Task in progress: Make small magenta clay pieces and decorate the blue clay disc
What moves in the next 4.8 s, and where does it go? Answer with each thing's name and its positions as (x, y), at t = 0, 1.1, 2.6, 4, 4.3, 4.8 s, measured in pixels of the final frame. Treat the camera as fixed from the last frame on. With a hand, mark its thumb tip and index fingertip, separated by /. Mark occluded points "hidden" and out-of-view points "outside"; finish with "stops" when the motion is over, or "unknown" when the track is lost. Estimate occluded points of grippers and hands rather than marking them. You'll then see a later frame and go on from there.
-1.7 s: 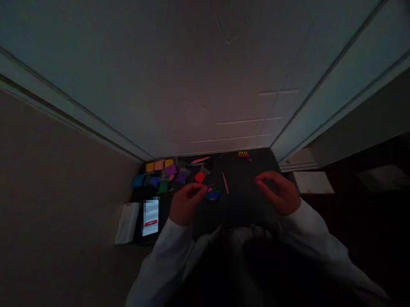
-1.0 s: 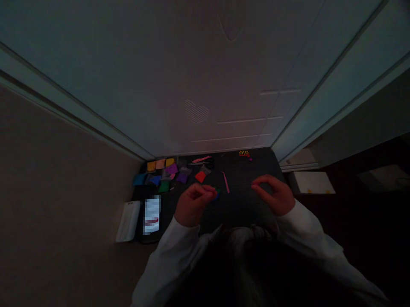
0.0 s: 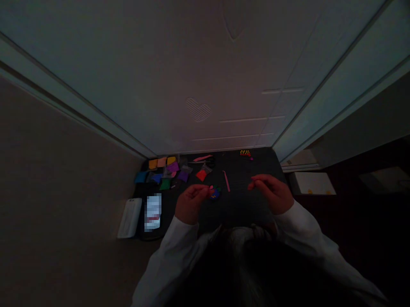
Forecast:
small magenta clay piece: (251, 180) (250, 184) (248, 196) hidden hidden hidden
left hand: (207, 190)/(207, 189) (205, 206)/(203, 206) stops
right hand: (258, 184)/(253, 179) (256, 189)/(251, 184) (250, 197)/(251, 195) (237, 200)/(242, 187) (240, 193)/(246, 182) (239, 195)/(245, 182)

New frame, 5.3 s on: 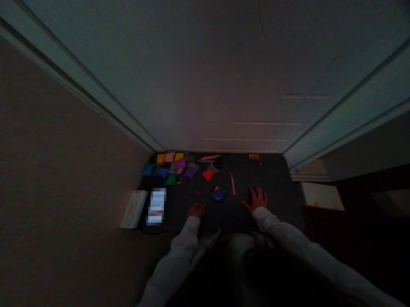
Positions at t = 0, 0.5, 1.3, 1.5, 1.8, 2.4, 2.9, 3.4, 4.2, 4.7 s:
small magenta clay piece: hidden hidden hidden hidden hidden (243, 196) (240, 200) (239, 200) (251, 203) (250, 204)
tiny magenta clay piece: hidden hidden hidden hidden hidden hidden hidden hidden (214, 193) (223, 201)
left hand: (206, 205)/(204, 207) (206, 205)/(204, 207) (205, 203)/(204, 202) (205, 201)/(202, 201) (204, 201)/(202, 201) (208, 199)/(206, 195) (236, 203)/(237, 197) (238, 203)/(238, 199) (213, 194)/(212, 193) (223, 203)/(219, 203)
right hand: (244, 201)/(252, 188) (243, 204)/(251, 190) (245, 199)/(251, 189) (249, 195)/(251, 189) (248, 202)/(250, 196) (245, 197)/(244, 195) (246, 205)/(242, 202) (245, 206)/(242, 202) (255, 206)/(253, 202) (252, 207)/(252, 203)

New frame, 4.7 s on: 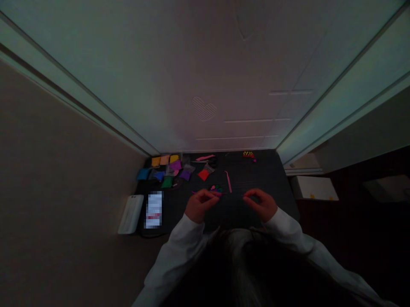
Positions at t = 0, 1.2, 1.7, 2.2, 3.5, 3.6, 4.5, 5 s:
small magenta clay piece: (244, 198) (250, 196) (254, 193) (254, 191) (254, 187) (254, 187) (251, 190) (249, 190)
tiny magenta clay piece: (218, 197) (218, 198) (222, 198) (224, 200) (224, 198) (225, 199) (227, 196) (229, 197)
left hand: (218, 199)/(214, 199) (216, 203)/(213, 203) (221, 203)/(219, 194) (224, 203)/(224, 191) (223, 200)/(224, 195) (224, 201)/(224, 195) (227, 199)/(228, 196) (231, 202)/(230, 192)
right hand: (246, 200)/(246, 197) (253, 198)/(253, 200) (258, 192)/(253, 191) (256, 195)/(256, 189) (259, 188)/(258, 186) (258, 188)/(257, 184) (257, 186)/(257, 189) (254, 189)/(255, 191)

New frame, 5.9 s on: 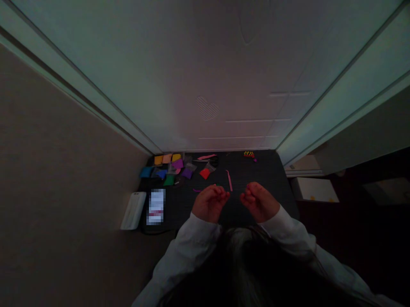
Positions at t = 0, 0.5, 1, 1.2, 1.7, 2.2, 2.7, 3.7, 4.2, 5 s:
tiny magenta clay piece: (224, 192) (226, 188) (206, 190) (194, 198) hidden hidden hidden hidden hidden hidden
left hand: (219, 193)/(218, 192) (218, 190)/(224, 182) (204, 190)/(200, 184) (192, 196)/(190, 196) (198, 204)/(196, 200) (201, 205)/(199, 205) (205, 205)/(203, 205) (210, 206)/(207, 206) (209, 206)/(207, 203) (209, 207)/(208, 201)

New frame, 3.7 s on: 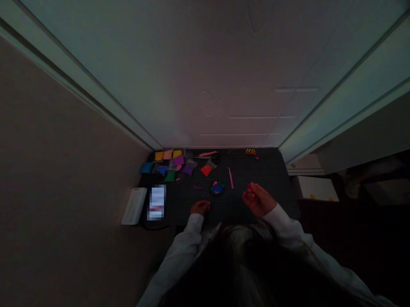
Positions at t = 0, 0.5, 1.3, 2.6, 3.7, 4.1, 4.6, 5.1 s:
small magenta clay piece: (250, 187) (250, 186) (251, 185) (247, 185) (241, 189) (242, 191) (237, 190) (242, 194)
left hand: (211, 202)/(208, 203) (210, 202)/(209, 200) (210, 204)/(209, 198) (207, 188)/(206, 184) (238, 194)/(242, 188) (238, 194)/(243, 189) (235, 194)/(238, 188) (240, 197)/(244, 192)
right hand: (252, 186)/(253, 187) (253, 185)/(253, 187) (253, 185)/(254, 186) (251, 186)/(254, 184) (245, 190)/(246, 185) (247, 191)/(245, 184) (256, 183)/(242, 181) (264, 177)/(244, 173)

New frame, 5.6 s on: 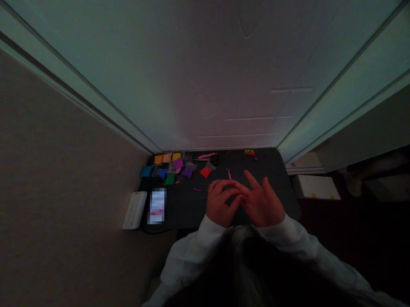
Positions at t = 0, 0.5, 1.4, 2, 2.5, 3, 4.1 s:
small magenta clay piece: (242, 195) (238, 192) (235, 190) (235, 190) (243, 190) (244, 191) (241, 197)
left hand: (240, 197)/(241, 193) (236, 194)/(236, 191) (233, 193)/(234, 190) (231, 192)/(236, 189) (220, 185)/(233, 187) (207, 183)/(221, 183) (206, 202)/(206, 203)
right hand: (265, 177)/(246, 171) (269, 178)/(248, 170) (242, 198)/(237, 190) (242, 195)/(239, 190) (246, 194)/(245, 190) (247, 193)/(248, 190) (240, 197)/(243, 197)

